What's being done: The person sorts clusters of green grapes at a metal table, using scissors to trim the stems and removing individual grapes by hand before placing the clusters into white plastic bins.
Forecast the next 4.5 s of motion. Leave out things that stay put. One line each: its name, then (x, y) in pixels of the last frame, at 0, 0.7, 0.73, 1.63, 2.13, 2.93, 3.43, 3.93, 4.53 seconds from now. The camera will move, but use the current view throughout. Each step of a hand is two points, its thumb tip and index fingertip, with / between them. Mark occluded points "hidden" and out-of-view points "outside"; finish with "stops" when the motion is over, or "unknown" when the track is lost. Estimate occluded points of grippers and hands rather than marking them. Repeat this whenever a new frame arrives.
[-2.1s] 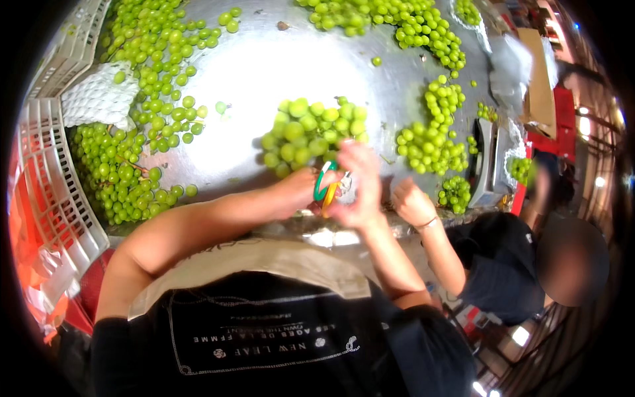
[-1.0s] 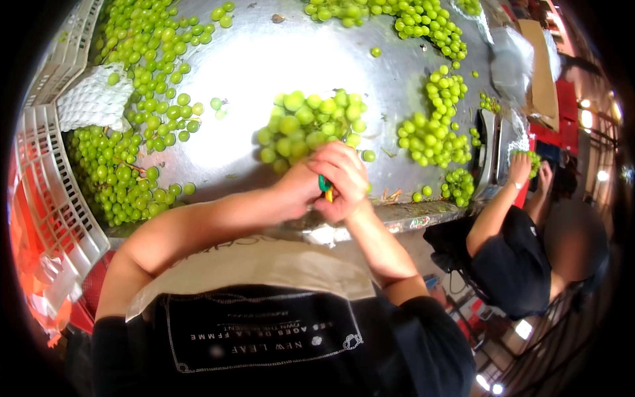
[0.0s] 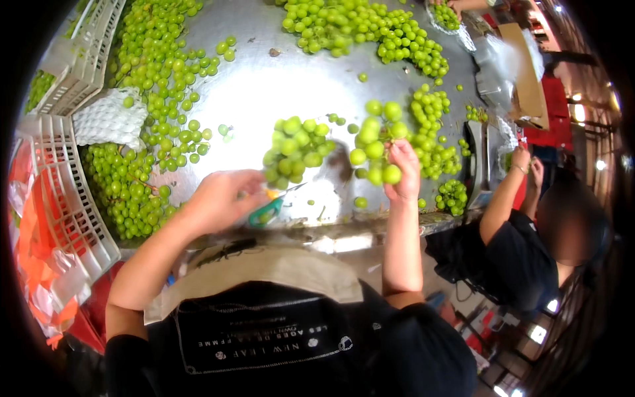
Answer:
small green grape cluster: (381, 142) (315, 142) (314, 142) (286, 138) (333, 135) (330, 144) (301, 175) (401, 123) (398, 113)
left hand: (266, 198)/(261, 186) (273, 135)/(274, 107) (278, 141)/(277, 114) (228, 94)/(304, 103) (306, 204)/(297, 112) (319, 163)/(313, 131) (282, 138)/(282, 153) (255, 122)/(266, 130) (249, 142)/(248, 134)
right hand: (392, 148)/(390, 142) (338, 151)/(333, 144) (336, 151)/(333, 143) (314, 161)/(321, 139) (372, 119)/(334, 87) (369, 137)/(355, 88) (328, 150)/(305, 121) (416, 109)/(404, 96) (365, 119)/(379, 108)

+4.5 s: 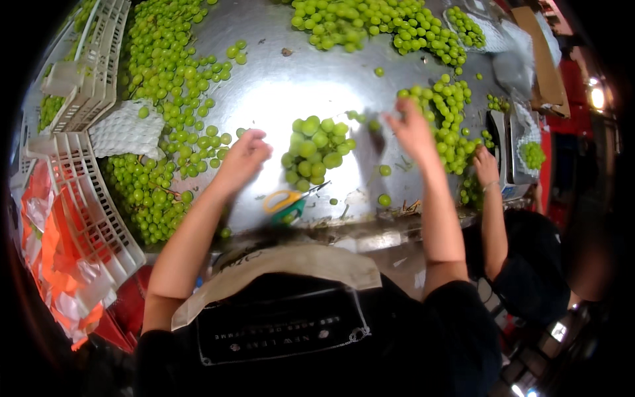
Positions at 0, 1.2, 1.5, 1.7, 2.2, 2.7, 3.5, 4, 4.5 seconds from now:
large green grape cluster: (316, 150) (313, 119) (320, 118) (321, 114) (334, 96) (324, 106) (253, 112) (295, 117) (358, 131)
left hand: (268, 145)/(267, 136) (282, 146)/(265, 135) (276, 142)/(261, 136) (272, 143)/(259, 135) (237, 158)/(237, 135) (273, 150)/(258, 123) (198, 109)/(248, 89) (271, 170)/(256, 100) (308, 196)/(281, 107)
right hand: (384, 115)/(398, 103) (369, 120)/(324, 93) (374, 126)/(335, 89) unknown

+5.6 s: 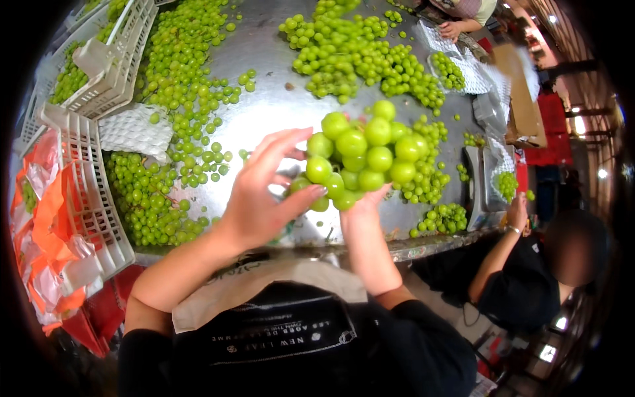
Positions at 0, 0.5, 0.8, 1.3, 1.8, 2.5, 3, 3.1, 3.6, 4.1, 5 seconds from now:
large green grape cluster: (359, 156) (351, 163) (343, 167) (333, 173) (328, 164) (336, 160) (330, 166) (330, 167) (315, 168) (309, 166) (271, 141)
left hand: (321, 193)/(310, 130) (324, 160)/(333, 129) (317, 176)/(304, 118) (319, 203)/(301, 127) (310, 188)/(301, 119) (293, 188)/(288, 161) (289, 186)/(288, 157) (289, 188)/(289, 158) (289, 168)/(290, 149) (268, 139)/(311, 148) (246, 149)/(254, 104)
right hand: (399, 148)/(368, 120) (377, 147)/(349, 127) (383, 153)/(353, 129) (410, 184)/(372, 118) (385, 166)/(346, 140) (368, 171)/(353, 137) (366, 187)/(351, 129) (367, 187)/(351, 130) (346, 149)/(311, 139) (319, 193)/(331, 126) (299, 204)/(342, 127)

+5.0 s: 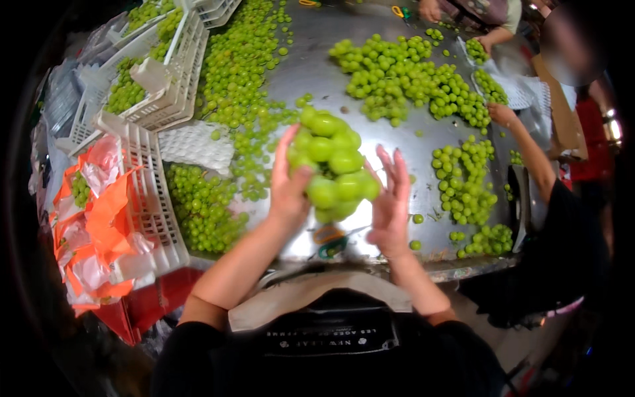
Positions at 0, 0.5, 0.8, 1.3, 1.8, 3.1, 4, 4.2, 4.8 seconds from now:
large green grape cluster: (330, 163) (397, 171) (461, 157) (500, 155) (474, 150) stops
long green grape bunch: hidden hidden hidden hidden hidden (95, 186) (72, 171) (52, 180) (185, 120)
left hand: (310, 170)/(314, 129) (369, 231)/(361, 160) (306, 174)/(304, 146) (282, 160)/(280, 143) (271, 192)/(260, 166) (76, 192)/(77, 189) (52, 183)/(52, 182) (26, 186)/(26, 185) (122, 97)/(117, 96)
right hand: (355, 220)/(395, 151) (438, 174)/(390, 143) (478, 170)/(454, 148) (509, 168)/(508, 168) (484, 130)/(486, 127) (387, 197)/(394, 172) (367, 211)/(371, 189) (360, 209)/(364, 187) (370, 228)/(375, 208)

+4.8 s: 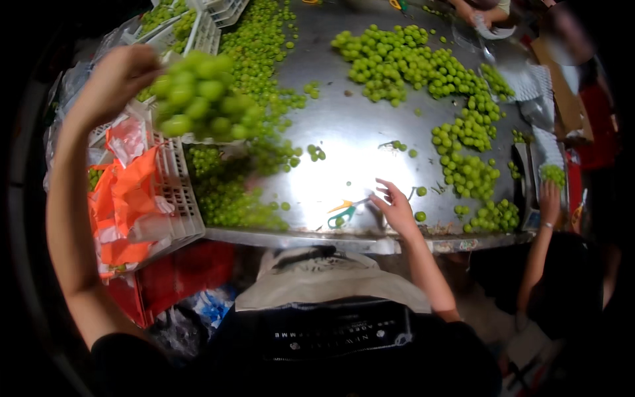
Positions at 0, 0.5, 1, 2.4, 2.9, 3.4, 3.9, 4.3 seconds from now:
green and yellow scissors: (345, 211) (345, 211) (346, 211) (350, 180) (355, 164) (361, 161) (354, 170) (349, 199)
long green grape bunch: (203, 97) (360, 137) (361, 153) (373, 144) (367, 144) stops
left hand: (153, 75)/(148, 75) (365, 166)/(362, 167) (334, 219)/(336, 207) (354, 186)/(357, 176) (350, 163)/(345, 167) (371, 155)/(362, 162) (362, 156)/(368, 159) (356, 196)/(356, 196)
right hand: (373, 198)/(377, 180) (397, 181)/(402, 164) (368, 166)/(376, 148) (393, 139)/(394, 127) (382, 150)/(388, 131) (378, 159)/(389, 129) (350, 178)/(352, 143) (402, 179)/(404, 175)

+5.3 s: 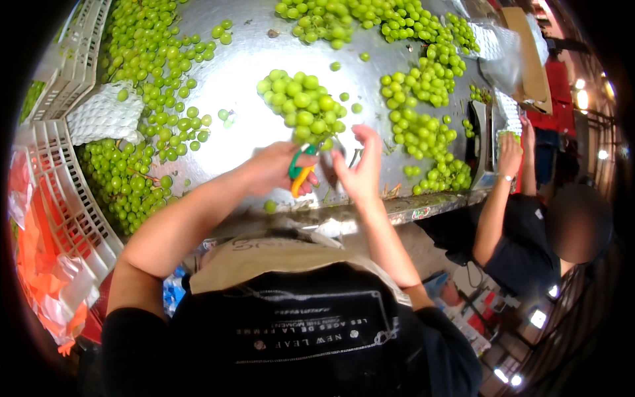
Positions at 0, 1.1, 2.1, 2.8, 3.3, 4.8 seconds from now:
green and yellow scissors: (303, 166) (294, 180) hidden (266, 196) stops
long green grape bunch: (303, 105) (303, 105) (305, 108) (321, 123) (307, 135) (277, 92)
left hand: (317, 158)/(315, 166) (309, 156)/(313, 162) (283, 185)/(286, 168) (325, 166)/(320, 140) (280, 150)/(272, 129) (177, 105)/(303, 73)
right hand: (333, 152)/(355, 129) (299, 193)/(291, 157) (351, 118)/(348, 121) (337, 117)/(337, 107) (330, 133)/(318, 128) (341, 256)/(470, 174)

